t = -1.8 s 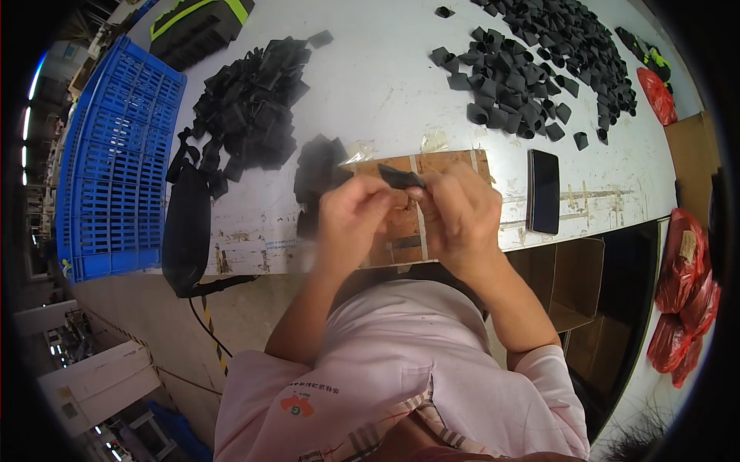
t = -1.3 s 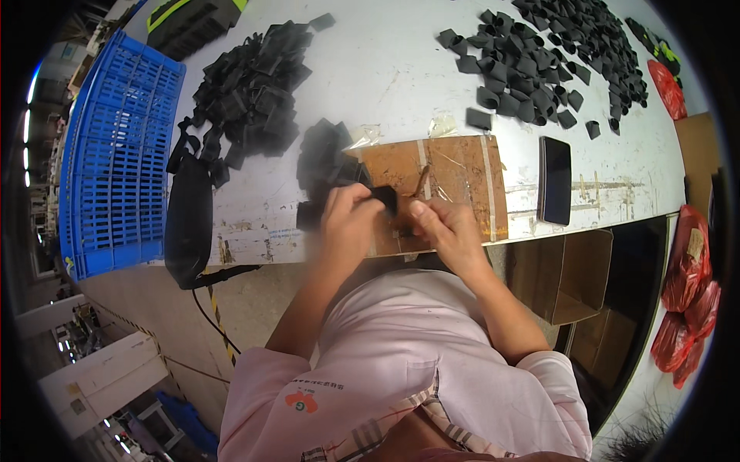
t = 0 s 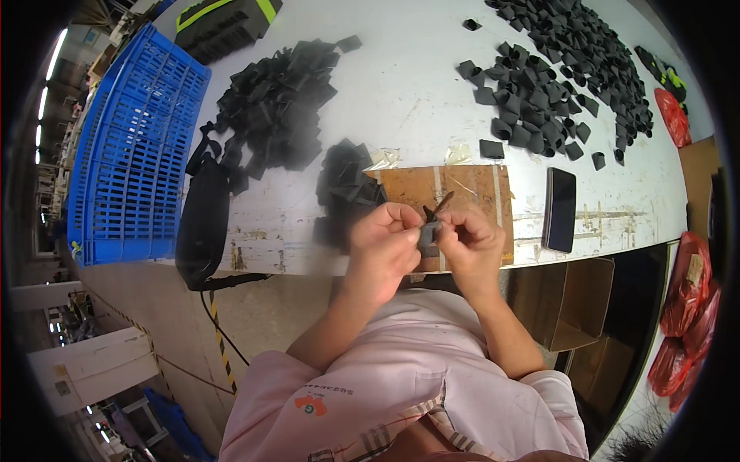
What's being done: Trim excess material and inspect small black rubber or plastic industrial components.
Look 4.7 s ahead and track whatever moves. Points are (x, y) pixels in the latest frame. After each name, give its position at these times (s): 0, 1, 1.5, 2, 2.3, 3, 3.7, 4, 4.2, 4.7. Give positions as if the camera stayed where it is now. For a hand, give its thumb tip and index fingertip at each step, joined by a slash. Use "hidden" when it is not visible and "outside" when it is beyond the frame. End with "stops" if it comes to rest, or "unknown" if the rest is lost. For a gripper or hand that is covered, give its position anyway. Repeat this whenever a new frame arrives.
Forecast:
small black fabric sleeve: (428, 237) (450, 209) (421, 202) (420, 192) hidden hidden hidden hidden hidden hidden
small black fabric sleeve: hidden hidden hidden hidden (380, 223) (409, 239) (428, 236) stops
left hand: (416, 233)/(411, 221) (431, 198)/(434, 172) (394, 199)/(399, 189) (395, 207)/(399, 208) (379, 226)/(374, 214) (391, 238)/(394, 236) (419, 251)/(417, 244) stops
right hand: (435, 226)/(439, 222) (456, 204)/(469, 183) (439, 210)/(452, 200) (447, 199)/(456, 194) (477, 195)/(466, 196) (429, 230)/(419, 248) (439, 228)/(430, 226) (437, 229)/(428, 226) (437, 227)/(428, 225) (430, 253)/(438, 241)

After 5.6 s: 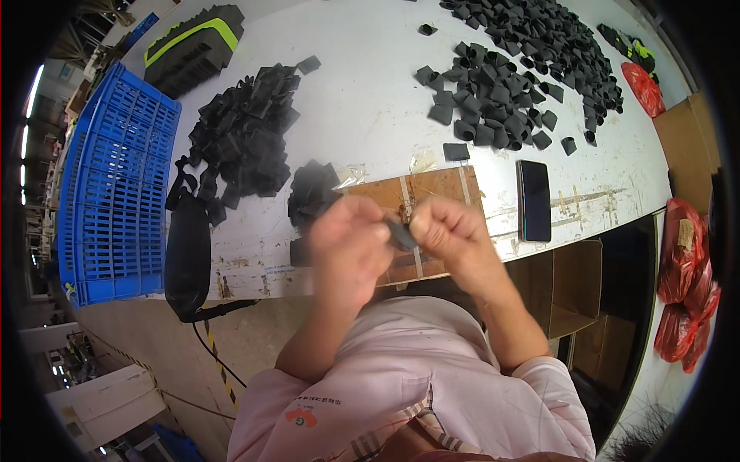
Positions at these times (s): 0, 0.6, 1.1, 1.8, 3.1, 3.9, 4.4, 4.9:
small black fabric sleeve: (400, 233) (408, 217) (384, 221) (391, 211) (421, 255) (429, 46) stops
small black fabric sleeve: hidden hidden hidden hidden hidden (345, 210) (396, 250) (408, 263)
left hand: (371, 218)/(374, 205) (391, 214)/(394, 192) (359, 214)/(365, 207) (383, 210)/(379, 204) (384, 254)/(384, 250) (344, 222)/(339, 214) (387, 273)/(392, 264) (386, 250)/(394, 249)
right hand: (415, 216)/(413, 238) (397, 250)/(420, 201) (415, 226)/(411, 208) (406, 215)/(405, 204) (421, 260)/(429, 274) (395, 244)/(398, 261) (403, 236)/(395, 247) (408, 247)/(402, 237)

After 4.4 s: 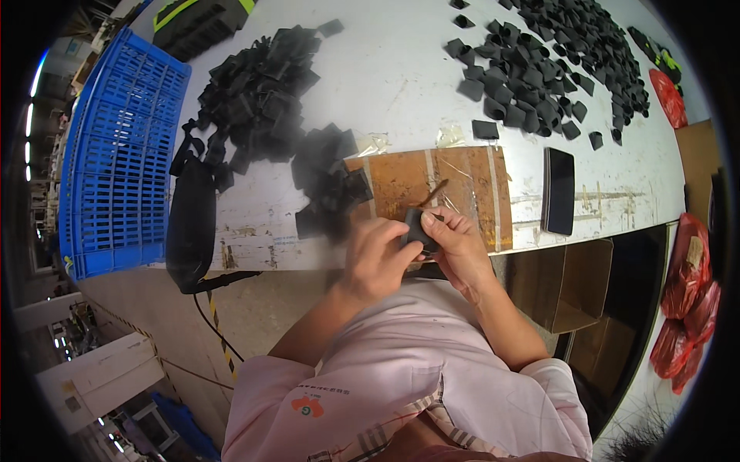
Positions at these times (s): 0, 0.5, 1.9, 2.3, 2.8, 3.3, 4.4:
small black fabric sleeve: (419, 229) (431, 244) (430, 213) (428, 190) (411, 179) (437, 175) (417, 187)
left hand: (407, 252)/(415, 244) (409, 228)/(417, 228) (392, 201)/(405, 179) (403, 188)/(419, 163) (362, 161)/(372, 158) (392, 172)/(396, 159) (409, 195)/(402, 184)
right hand: (428, 215)/(418, 225) (433, 227)/(427, 216) (456, 189)/(451, 211) (444, 174)/(439, 191) (424, 210)/(448, 173) (484, 187)/(477, 164) (438, 201)/(442, 191)

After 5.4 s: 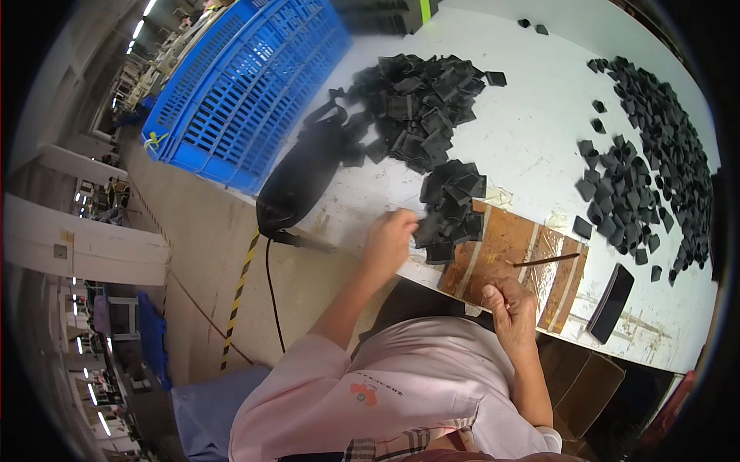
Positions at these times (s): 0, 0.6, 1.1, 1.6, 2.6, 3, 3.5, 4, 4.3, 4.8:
small black fabric sleeve: hidden (539, 286) (539, 275) (531, 279) (554, 262) (550, 242) (564, 256) (553, 248) (545, 245) (539, 245)
left hand: (412, 225)/(410, 221) (519, 299)/(523, 282) (527, 293)/(526, 284) (523, 279)/(521, 274) (536, 244)/(549, 230) (539, 218)/(551, 210) (553, 250)/(566, 238) (547, 229)/(548, 221) (525, 217)/(527, 218) (522, 222)/(520, 220)
right hand: (486, 287)/(490, 290) (544, 282)/(534, 279) (543, 276)/(536, 271) (541, 286)/(555, 271) (581, 238)/(566, 255) (569, 227)/(557, 250) (550, 277)/(577, 252) (547, 262)/(565, 246) (551, 267)/(574, 242) (554, 262)/(553, 241)

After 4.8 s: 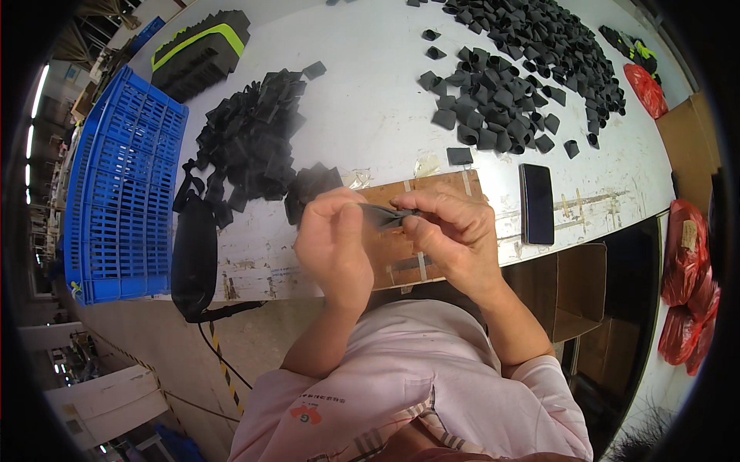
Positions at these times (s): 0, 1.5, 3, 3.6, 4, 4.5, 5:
small black fabric sleeve: (384, 216) (392, 202) (400, 210) (406, 213) (403, 217) (400, 213) (410, 215)
left hand: (352, 206)/(352, 205) (364, 192)/(362, 185) (383, 208)/(383, 189) (398, 217)/(405, 200) (394, 217)/(400, 209) (396, 220)/(395, 199) (392, 212)/(391, 207)
right hand: (409, 223)/(399, 203) (423, 203)/(407, 192) (413, 219)/(407, 193) (411, 225)/(404, 205) (429, 221)/(422, 220) (418, 224)/(410, 202) (432, 217)/(421, 214)

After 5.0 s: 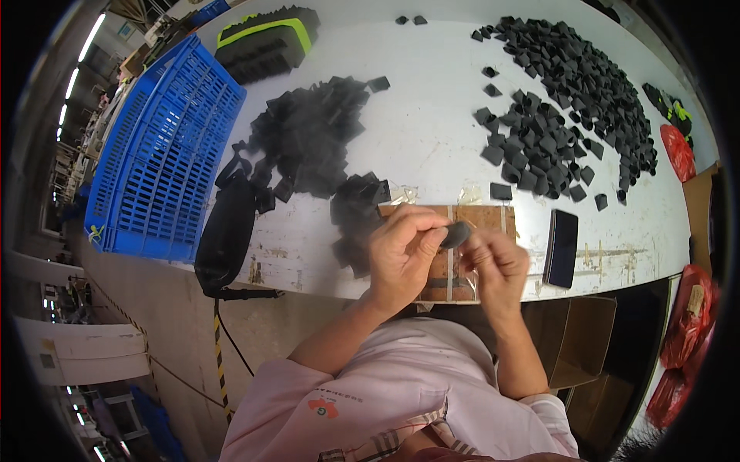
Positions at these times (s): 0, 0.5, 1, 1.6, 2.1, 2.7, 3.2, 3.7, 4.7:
small black fabric sleeve: (454, 234) (455, 229) (464, 227) (474, 226) hidden hidden hidden hidden hidden
small black fabric sleeve: hidden hidden hidden hidden hidden (417, 257) (429, 268) (430, 250) (440, 262)
left hand: (440, 229)/(440, 223) (438, 240)/(442, 221) (421, 219)/(436, 219) (430, 218)/(438, 223) (335, 219)/(323, 213) (388, 253)/(385, 247) (414, 261)/(415, 264) (426, 267)/(426, 262) (428, 265)/(428, 251)
right hand: (472, 240)/(463, 235) (461, 229)/(455, 233) (460, 232)/(466, 235) (470, 231)/(472, 232) (544, 159)/(523, 160) (431, 271)/(433, 263) (433, 289)/(442, 267) (443, 266)/(443, 257) (446, 263)/(444, 259)

